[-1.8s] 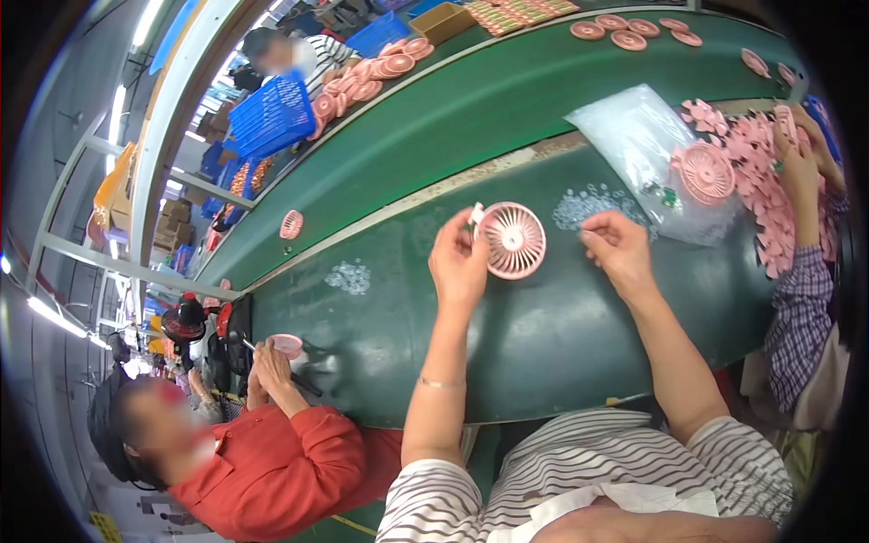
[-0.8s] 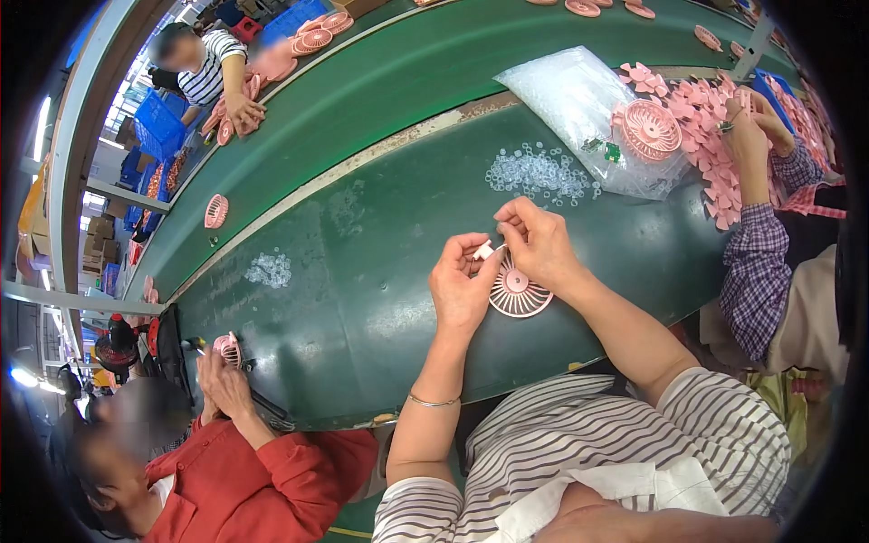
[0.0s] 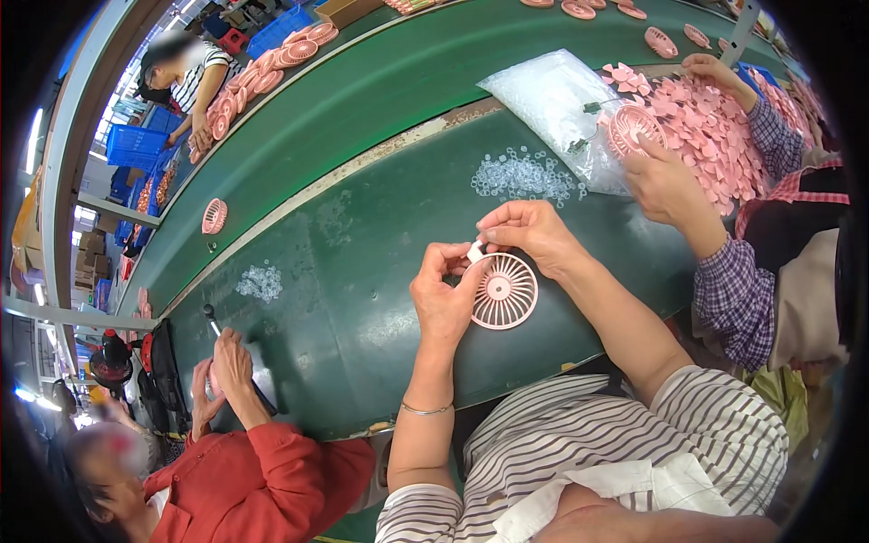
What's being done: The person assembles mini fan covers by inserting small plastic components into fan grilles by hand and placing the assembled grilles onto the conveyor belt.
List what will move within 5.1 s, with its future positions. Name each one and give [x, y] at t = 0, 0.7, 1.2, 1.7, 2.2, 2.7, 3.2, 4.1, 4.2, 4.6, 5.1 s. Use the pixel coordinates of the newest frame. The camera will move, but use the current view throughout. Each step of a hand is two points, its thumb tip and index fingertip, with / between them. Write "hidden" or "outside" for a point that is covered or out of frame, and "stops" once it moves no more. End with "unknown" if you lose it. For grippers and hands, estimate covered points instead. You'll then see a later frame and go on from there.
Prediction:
pink round fan grille: [500, 289] [497, 282] [491, 271] [493, 271] [500, 276] [506, 279] [520, 266] [537, 254] [537, 256] [506, 269] [502, 270]
left hand: [484, 261]/[468, 251] [480, 255]/[462, 249] [469, 257]/[438, 240] [474, 257]/[446, 238] [485, 263]/[469, 249] [486, 260]/[468, 247] [485, 247]/[468, 239] [496, 251]/[479, 244] [494, 251]/[477, 243] [483, 251]/[463, 248] [482, 251]/[464, 245]
right hand: [488, 233]/[483, 226] [484, 236]/[475, 235] [480, 241]/[464, 236] [480, 241]/[470, 237] [483, 243]/[480, 239] [491, 242]/[491, 236] [493, 207]/[497, 205] [335, 202]/[341, 206] [364, 189]/[369, 193] [559, 210]/[557, 205] [525, 200]/[528, 196]

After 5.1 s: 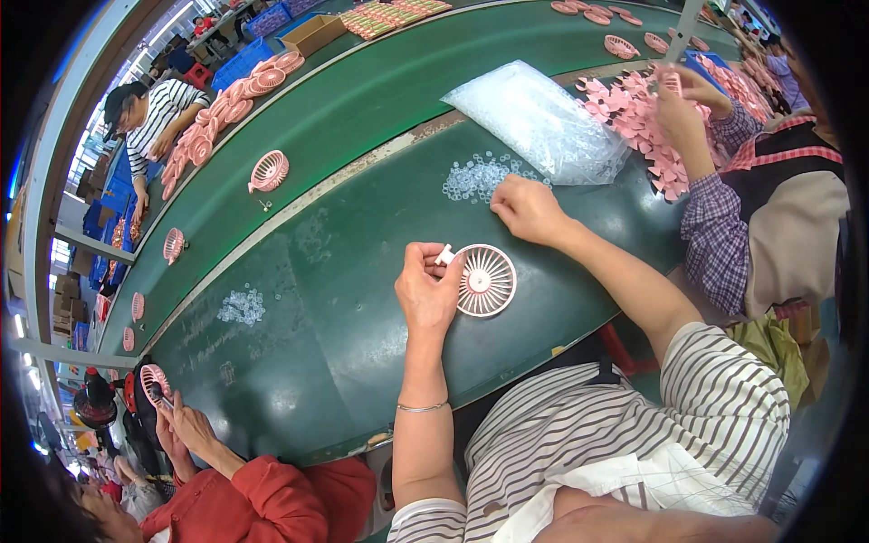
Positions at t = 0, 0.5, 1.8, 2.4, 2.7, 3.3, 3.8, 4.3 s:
pink round fan grille: [481, 281] [489, 277] [482, 282] [546, 105] [582, 90] stops
pink round fan grille: [269, 171] [269, 171] [269, 171] [269, 171] [269, 171] [351, 130] [477, 262] [471, 267]
left hand: [460, 255]/[443, 252] [465, 253]/[447, 241] [460, 252]/[450, 232] [527, 90]/[522, 89] [352, 116]/[341, 121] [319, 136]/[304, 131] [448, 256]/[436, 239] [454, 257]/[442, 249]
right hand: [496, 206]/[498, 202] [467, 226]/[465, 225] [477, 228]/[466, 240] [460, 241]/[463, 231] [485, 234]/[484, 222] [488, 223]/[487, 210] [485, 200]/[484, 195] [465, 227]/[468, 229]

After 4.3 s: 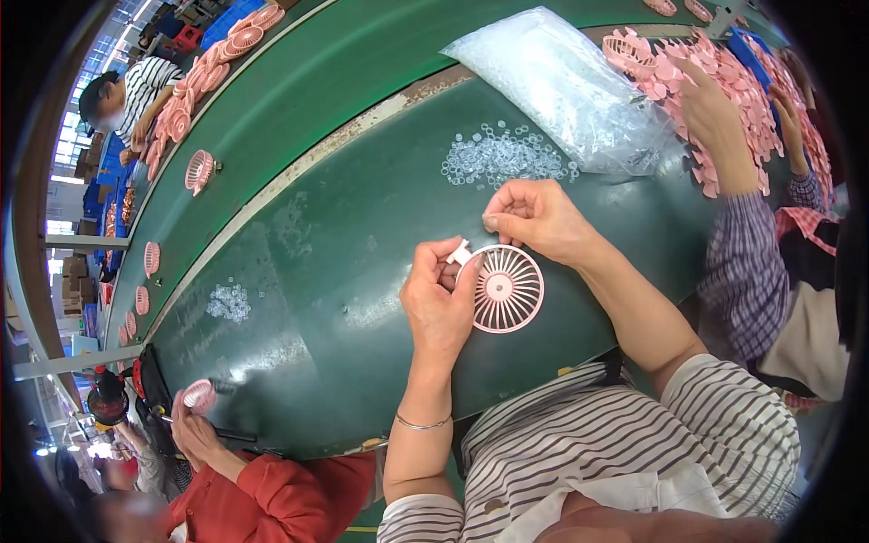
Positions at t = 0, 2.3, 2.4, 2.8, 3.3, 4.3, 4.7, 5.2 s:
pink round fan grille: [500, 288] [510, 282] [510, 282] [498, 279] [502, 279] [418, 232] [620, 88] [619, 50]
pink round fan grille: [200, 171] [200, 171] [200, 171] [200, 171] [200, 171] [200, 171] [200, 171] [290, 63]
left hand: [473, 258]/[457, 246] [481, 261]/[468, 260] [479, 261]/[467, 260] [466, 256]/[447, 237] [472, 257]/[460, 230] [396, 230]/[383, 215] [564, 60]/[532, 41] [292, 82]/[294, 100]
right hand: [489, 220]/[492, 221] [491, 235]/[485, 231] [491, 236]/[484, 232] [484, 252]/[471, 224] [488, 230]/[473, 220] [480, 196]/[480, 180] [477, 207]/[486, 195] [487, 219]/[488, 206]

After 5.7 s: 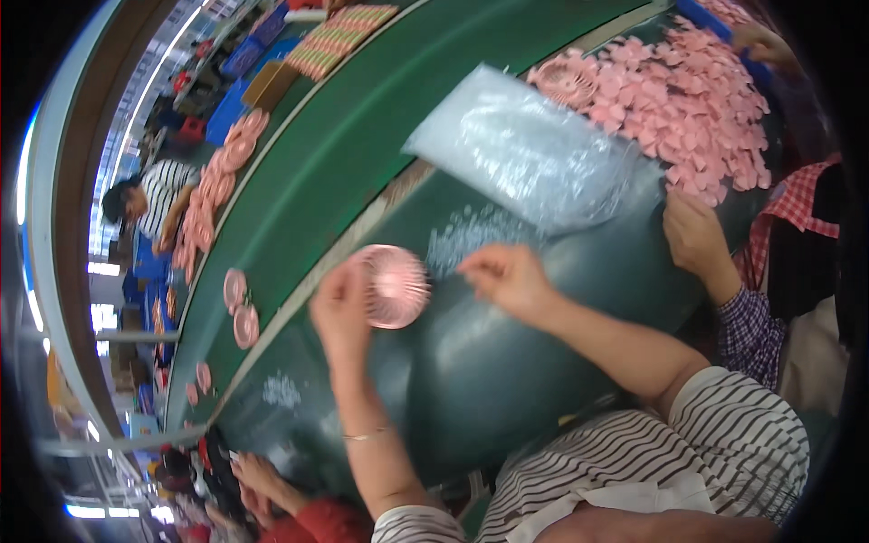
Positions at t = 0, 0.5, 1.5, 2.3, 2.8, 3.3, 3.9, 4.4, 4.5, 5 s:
pink round fan grille: [390, 286] [445, 393] [447, 385] [452, 374] [456, 372] [466, 373] [456, 378] [457, 371] [464, 366] [473, 366]
left hand: [355, 265]/[356, 255] [443, 340]/[417, 326] [442, 349]/[422, 327] [436, 340]/[415, 333] [439, 337]/[417, 329] [457, 342]/[434, 332] [447, 343]/[425, 338] [445, 336]/[407, 323] [448, 337]/[411, 322] [457, 338]/[422, 320]
right hand: [468, 273]/[461, 270] [462, 293]/[455, 286] [463, 296]/[456, 289] [464, 298]/[456, 295] [462, 298]/[457, 295] [450, 318]/[448, 316] [449, 356]/[433, 342] [447, 327]/[432, 311] [450, 312]/[437, 304] [453, 325]/[448, 322]

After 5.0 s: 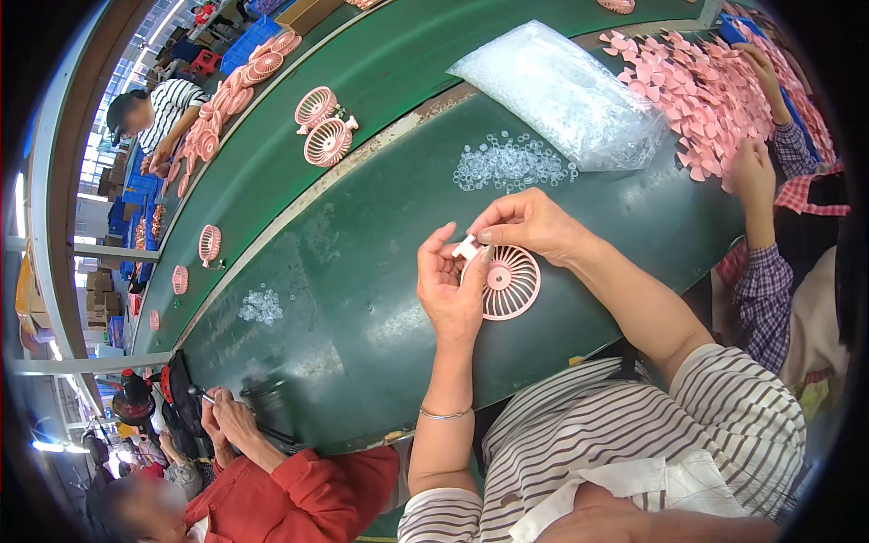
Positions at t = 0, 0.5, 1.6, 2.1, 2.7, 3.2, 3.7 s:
pink round fan grille: [500, 280] [503, 283] [493, 279] [426, 268] [587, 87] stops
pink round fan grille: [316, 107] [316, 107] [316, 107] [316, 107] [316, 107] [381, 61] [348, 261]
pink round fan grille: [327, 143] [327, 143] [327, 143] [327, 143] [327, 143] [409, 89] [413, 253]
left hand: [485, 250]/[451, 225] [491, 253]/[459, 228] [471, 250]/[450, 237] [395, 250]/[387, 237] [481, 41]/[472, 28] [376, 90]/[361, 90] [369, 255]/[348, 262]
right hand: [484, 234]/[477, 233] [483, 242]/[475, 238] [475, 250]/[471, 250] [497, 192]/[498, 196] [508, 199]/[510, 190] [512, 212]/[511, 202] [500, 192]/[500, 186]

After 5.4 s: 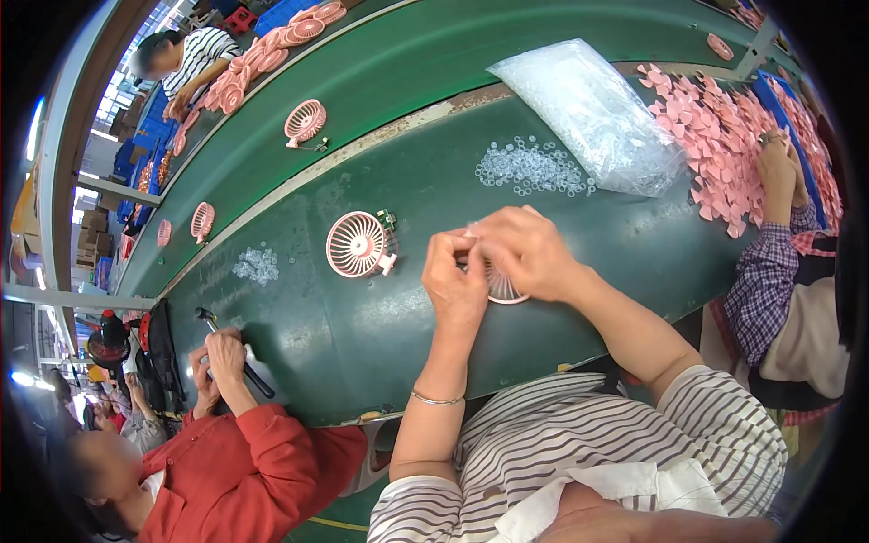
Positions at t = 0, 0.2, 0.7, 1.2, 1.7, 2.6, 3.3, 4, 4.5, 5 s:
pink round fan grille: [357, 244] [357, 244] [357, 244] [383, 263] [443, 275] [509, 276] [495, 267] [603, 106] [637, 113] [637, 113]
pink round fan grille: [501, 269] [487, 246] [634, 118] [643, 120] [643, 120] [643, 120] [643, 120] hidden hidden hidden
pink round fan grille: [306, 121] [306, 121] [306, 121] [306, 121] [306, 121] [306, 121] [306, 121] [306, 121] [426, 57] [474, 249]
left hand: [476, 240]/[469, 239] [457, 223]/[444, 209] [574, 101]/[564, 90] [382, 258]/[380, 235] [434, 237]/[437, 211] [487, 246]/[476, 234] [472, 241]/[459, 221] [576, 80]/[560, 67] [412, 70]/[396, 80] [449, 213]/[448, 190]
right hand: [494, 237]/[481, 219] [527, 185]/[522, 179] [520, 200]/[524, 192] [513, 196]/[511, 192] [501, 210]/[498, 208] [496, 221]/[492, 218] [495, 218]/[480, 213] [511, 204]/[517, 198] [506, 210]/[513, 205] [516, 182]/[517, 183]

